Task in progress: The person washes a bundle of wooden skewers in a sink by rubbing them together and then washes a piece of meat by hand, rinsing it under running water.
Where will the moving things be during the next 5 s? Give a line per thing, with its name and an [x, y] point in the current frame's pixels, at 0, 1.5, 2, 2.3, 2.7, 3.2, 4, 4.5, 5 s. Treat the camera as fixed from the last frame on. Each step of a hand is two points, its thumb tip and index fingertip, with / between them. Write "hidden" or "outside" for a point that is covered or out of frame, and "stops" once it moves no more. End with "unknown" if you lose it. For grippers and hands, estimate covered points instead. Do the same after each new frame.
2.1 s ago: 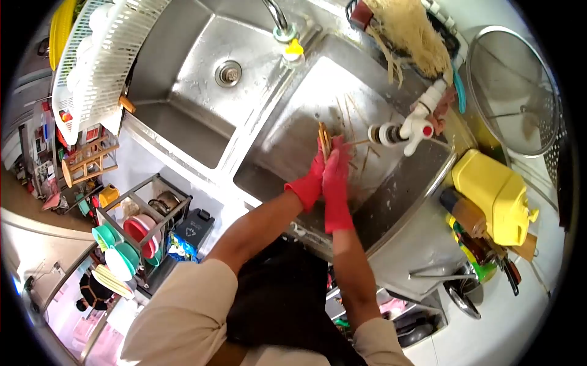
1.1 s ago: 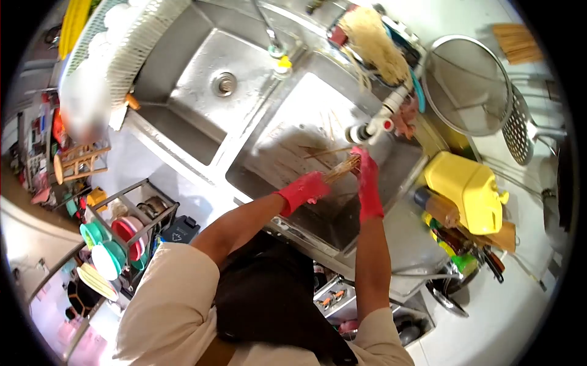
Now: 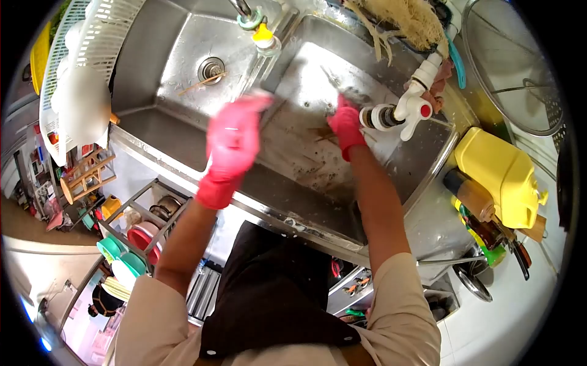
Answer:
large bundle of wooden chopsticks: hidden hidden hidden hidden [322, 175] [332, 173] [321, 171] [317, 182] [299, 185]
left hand: [252, 110]/[261, 97] [302, 151]/[301, 140] [291, 126]/[289, 121] [317, 145]/[325, 140] [313, 179]/[325, 163] [319, 168]/[326, 148] [309, 164]/[314, 152] [305, 172]/[305, 169] [289, 174]/[289, 171]
right hand: [328, 117]/[342, 97] [357, 119]/[374, 116] [357, 158]/[357, 150] [339, 171]/[342, 160] [356, 152]/[367, 145] [367, 148]/[380, 145] [346, 95]/[354, 84] [333, 123]/[335, 118] [298, 182]/[298, 171]

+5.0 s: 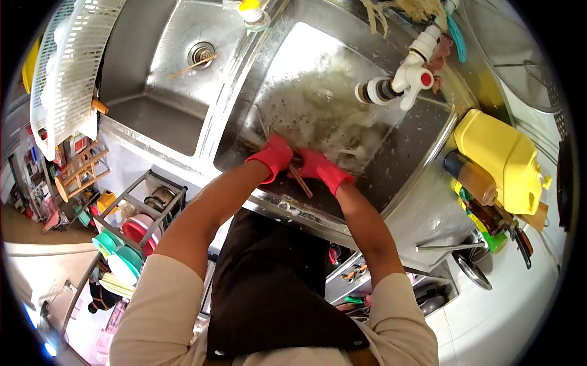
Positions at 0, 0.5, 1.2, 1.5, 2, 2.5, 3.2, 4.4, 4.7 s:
large bundle of wooden chopsticks: [293, 168] [293, 162] [295, 145] [332, 108] [330, 116] [310, 115] [316, 115] [306, 97] [316, 109]
left hand: [283, 157]/[283, 154] [283, 158]/[287, 157] [274, 98]/[279, 90] [290, 104]/[291, 101] [336, 137]/[325, 128] [320, 117]/[316, 114] [329, 131]/[326, 126] [321, 97]/[323, 98] [324, 120]/[323, 113]
right hand: [292, 165]/[292, 154] [291, 166]/[294, 157] [304, 159]/[305, 152] [320, 108]/[318, 102] [318, 134]/[323, 127] [347, 162]/[353, 157] [317, 130]/[317, 126] [324, 97]/[315, 99] [325, 106]/[314, 105]

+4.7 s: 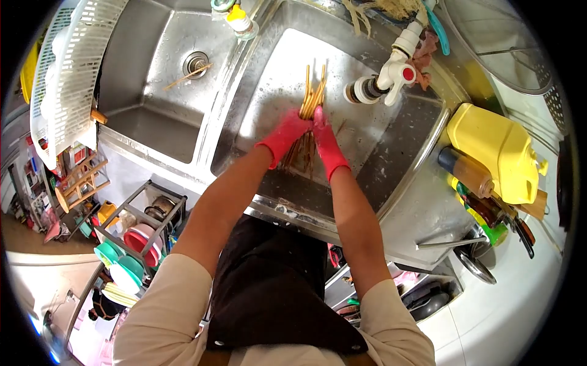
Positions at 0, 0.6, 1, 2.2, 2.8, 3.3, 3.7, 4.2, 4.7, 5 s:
large bundle of wooden chopsticks: [308, 113] [327, 119] [322, 114] [320, 139] [343, 137] [371, 160] [369, 173] [356, 185] [344, 193] [346, 178]
left hand: [317, 123]/[316, 117] [337, 128]/[339, 110] [327, 131]/[322, 109] [328, 154]/[326, 150] [343, 158]/[347, 143] [364, 194]/[371, 177] [354, 208]/[359, 193] [338, 227]/[344, 209] [324, 233]/[331, 216] [330, 215]/[337, 200]
right hand: [318, 110]/[307, 109] [347, 102]/[336, 103] [332, 117]/[326, 111] [316, 126]/[329, 107] [352, 106]/[355, 103] [403, 153]/[398, 139] [402, 167]/[401, 159] [396, 175]/[394, 164] [421, 179]/[413, 168] [401, 161]/[404, 153]

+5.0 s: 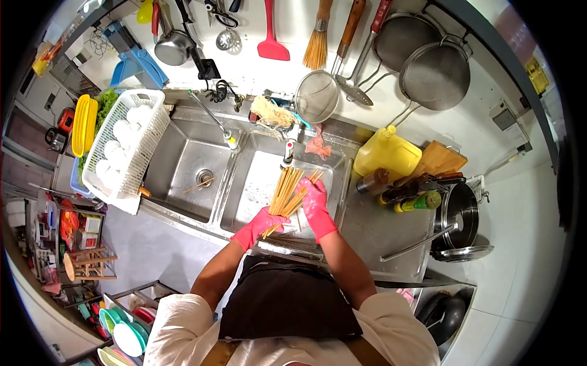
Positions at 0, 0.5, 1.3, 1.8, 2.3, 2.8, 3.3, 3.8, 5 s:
large bundle of wooden chopsticks: [284, 197] [268, 200] [270, 196] [274, 196] [267, 192] [271, 193] [270, 196] [272, 198] [276, 190]
left hand: [285, 220]/[287, 215] [274, 223]/[276, 216] [279, 218]/[282, 209] [279, 219]/[284, 207] [274, 217]/[277, 199] [275, 218]/[278, 206] [275, 222]/[286, 206] [273, 226]/[287, 214] [284, 210]/[281, 203]
right hand: [305, 180]/[306, 177] [314, 162]/[312, 161] [282, 177]/[287, 167] [284, 179]/[283, 170] [317, 152]/[314, 153] [304, 159]/[304, 157] [279, 181]/[278, 176] [278, 180]/[278, 174] [298, 169]/[302, 169]

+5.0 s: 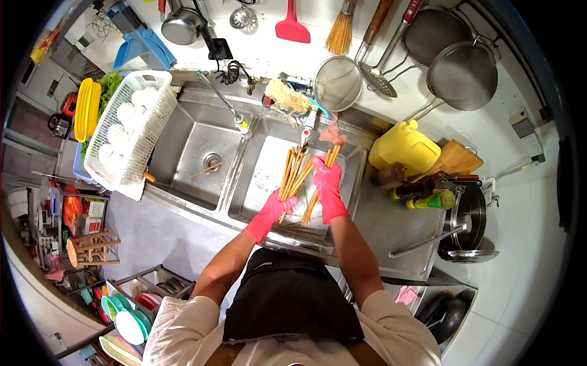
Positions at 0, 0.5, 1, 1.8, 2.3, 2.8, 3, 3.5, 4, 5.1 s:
large bundle of wooden chopsticks: [290, 179] [282, 182] [277, 180] [278, 172] [281, 171] [280, 173] [284, 176] [286, 177] [282, 178] [277, 175]
left hand: [297, 202]/[294, 193] [288, 205]/[291, 198] [286, 199]/[291, 193] [285, 187]/[281, 183] [279, 189]/[273, 180] [281, 191]/[274, 181] [291, 196]/[288, 188] [290, 197]/[294, 189] [289, 189]/[296, 184] [275, 187]/[272, 173]
right hand: [314, 159]/[317, 159] [346, 139]/[345, 140] [303, 157]/[304, 160] [283, 158]/[289, 151] [283, 156]/[292, 150] [291, 154]/[291, 154] [298, 154]/[294, 154] [300, 159]/[296, 156] [304, 151]/[304, 152] [291, 157]/[291, 155]

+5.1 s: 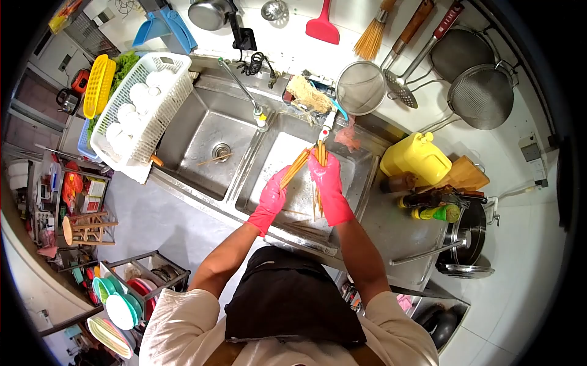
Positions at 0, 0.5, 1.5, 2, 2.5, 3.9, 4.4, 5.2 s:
large bundle of wooden chopsticks: [293, 171] [284, 171] [286, 173] [275, 171] [284, 173] [321, 197] [308, 197] [332, 184]
left hand: [289, 183]/[287, 169] [284, 193]/[289, 181] [265, 186]/[271, 167] [278, 189]/[282, 182] [287, 184]/[294, 189] [321, 210]/[322, 204] [309, 206]/[308, 201] [339, 187]/[340, 184]
right hand: [309, 154]/[309, 152] [351, 136]/[349, 136] [308, 159]/[311, 162] [355, 135]/[353, 139] [321, 151]/[327, 146] [319, 173]/[322, 174] [317, 185]/[318, 183] [317, 203]/[321, 195]

